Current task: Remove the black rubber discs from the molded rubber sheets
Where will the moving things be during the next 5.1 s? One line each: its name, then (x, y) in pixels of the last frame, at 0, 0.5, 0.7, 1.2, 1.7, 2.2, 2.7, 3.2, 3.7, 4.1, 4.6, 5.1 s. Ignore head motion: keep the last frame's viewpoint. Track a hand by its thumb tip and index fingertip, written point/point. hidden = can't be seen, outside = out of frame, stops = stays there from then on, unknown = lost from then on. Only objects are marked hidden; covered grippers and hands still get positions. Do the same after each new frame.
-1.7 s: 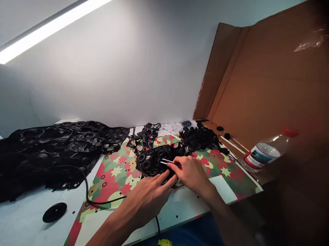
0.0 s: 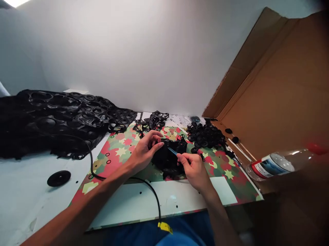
metal tweezers: (174, 152) (173, 154) (184, 142) (174, 171) (176, 160) (179, 156) (178, 147) (174, 150) (173, 155) (175, 155) (174, 156) (172, 158)
small black molded rubber sheet: (169, 156) (167, 159) (169, 157) (168, 153) (169, 151) (168, 152) (166, 146) (166, 147) (163, 151) (162, 149) stops
left hand: (163, 143)/(162, 140) (163, 144)/(164, 139) (159, 141)/(159, 135) (165, 155)/(158, 162) (161, 154)/(164, 149) (164, 152)/(159, 159) (164, 142)/(166, 167) (157, 134)/(164, 148) (164, 142)/(163, 146) (165, 144)/(167, 145) (165, 145)/(162, 143) (166, 146)/(164, 146)
right hand: (177, 153)/(180, 167) (177, 155)/(181, 170) (187, 143)/(188, 158) (179, 173)/(178, 183) (180, 161)/(183, 173) (183, 157)/(184, 171) (182, 147)/(181, 162) (179, 149)/(178, 165) (177, 155)/(183, 171) (179, 155)/(182, 172) (179, 158)/(178, 173) (176, 160)/(175, 175)

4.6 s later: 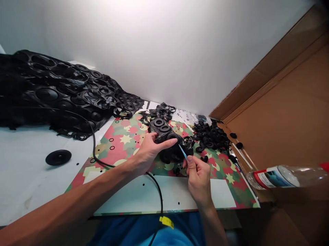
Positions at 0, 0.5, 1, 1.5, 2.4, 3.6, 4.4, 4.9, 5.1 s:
metal tweezers: (183, 152) (180, 154) (181, 155) (180, 153) (180, 152) (180, 155) (179, 160) stops
left hand: (177, 140)/(172, 137) (178, 141)/(173, 140) (179, 142)/(173, 140) (178, 141)/(172, 142) (179, 142)/(172, 143) (181, 143)/(175, 146) stops
right hand: (189, 155)/(184, 170) (185, 157)/(180, 172) (188, 160)/(180, 170) (186, 158)/(179, 167) (179, 155)/(175, 161) (178, 153)/(176, 170) stops

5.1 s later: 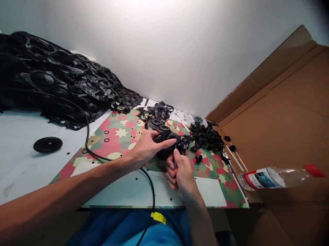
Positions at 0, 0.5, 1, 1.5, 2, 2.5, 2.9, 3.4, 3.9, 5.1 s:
metal tweezers: (175, 154) (176, 150) (179, 150) (182, 147) (180, 157) (180, 150) (180, 154) (172, 157) (162, 156) (178, 155)
left hand: (178, 140)/(172, 143) (178, 144)/(172, 143) (178, 142)/(174, 144) (180, 144)/(177, 146) (176, 138)/(175, 141) (177, 142)/(176, 142) (178, 141)/(175, 148) (177, 136)/(166, 149) (173, 132)/(172, 138) (173, 133)/(165, 146)
right hand: (175, 147)/(172, 167) (175, 148)/(174, 165) (180, 148)/(173, 160) (182, 143)/(179, 158) (180, 156)/(182, 175) (179, 148)/(179, 165) (179, 153)/(179, 171) (173, 156)/(174, 176) (162, 150)/(155, 174) (180, 156)/(173, 176)

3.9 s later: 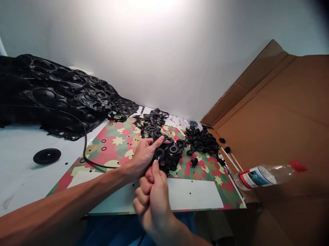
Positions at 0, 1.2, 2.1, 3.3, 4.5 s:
metal tweezers: (157, 161) (172, 159) (166, 153) (213, 143) (165, 156)
left hand: (167, 137)/(168, 143) (167, 138)/(161, 151) (165, 139)/(155, 150) (155, 142)/(145, 134) (166, 137)/(161, 137)
right hand: (157, 155)/(152, 179) (173, 160)/(169, 179) (170, 150)/(172, 166) (209, 141)/(213, 152) (167, 149)/(164, 167)

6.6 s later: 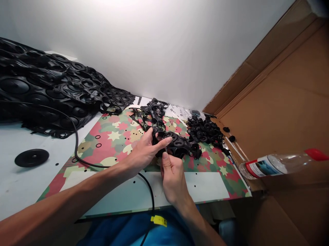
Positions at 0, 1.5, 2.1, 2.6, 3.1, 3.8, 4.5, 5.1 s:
metal tweezers: (166, 151) (162, 158) (167, 143) (168, 143) (158, 150) (154, 167) (159, 150) (163, 161)
small black molded rubber sheet: (174, 144) (176, 150) (178, 150) (177, 153) (175, 156) (171, 157) (179, 157) (179, 156)
left hand: (173, 139)/(164, 138) (164, 126)/(159, 130) (168, 133)/(161, 131) (168, 141)/(165, 136) (168, 132)/(160, 131) (165, 127)/(155, 128) (171, 136)/(162, 135) (171, 138)/(160, 133)
right hand: (165, 151)/(166, 173) (159, 161)/(168, 178) (169, 143)/(167, 162) (170, 139)/(164, 160) (160, 148)/(157, 170) (160, 173)/(164, 191) (162, 153)/(158, 171) (167, 150)/(160, 168)

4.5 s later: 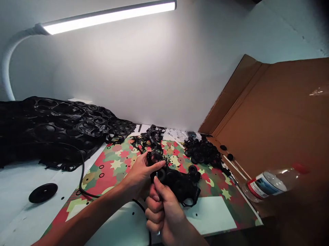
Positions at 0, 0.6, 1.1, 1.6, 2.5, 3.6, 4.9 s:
metal tweezers: (156, 176) (161, 187) (155, 178) (146, 195) (209, 148) (219, 149) (176, 190)
small black molded rubber sheet: (176, 181) (175, 180) (174, 182) (167, 181) (160, 178) (166, 183) (170, 175)
left hand: (167, 161)/(159, 160) (167, 163)/(158, 159) (163, 159)/(156, 159) (162, 157)/(154, 153) (157, 158)/(153, 149) (166, 169)/(160, 148) (169, 167)/(161, 148)
right hand: (158, 178)/(157, 199) (163, 175)/(159, 195) (157, 176)/(154, 198) (147, 191)/(161, 207) (209, 147)/(210, 154) (218, 149)/(217, 146) (177, 193)/(167, 201)

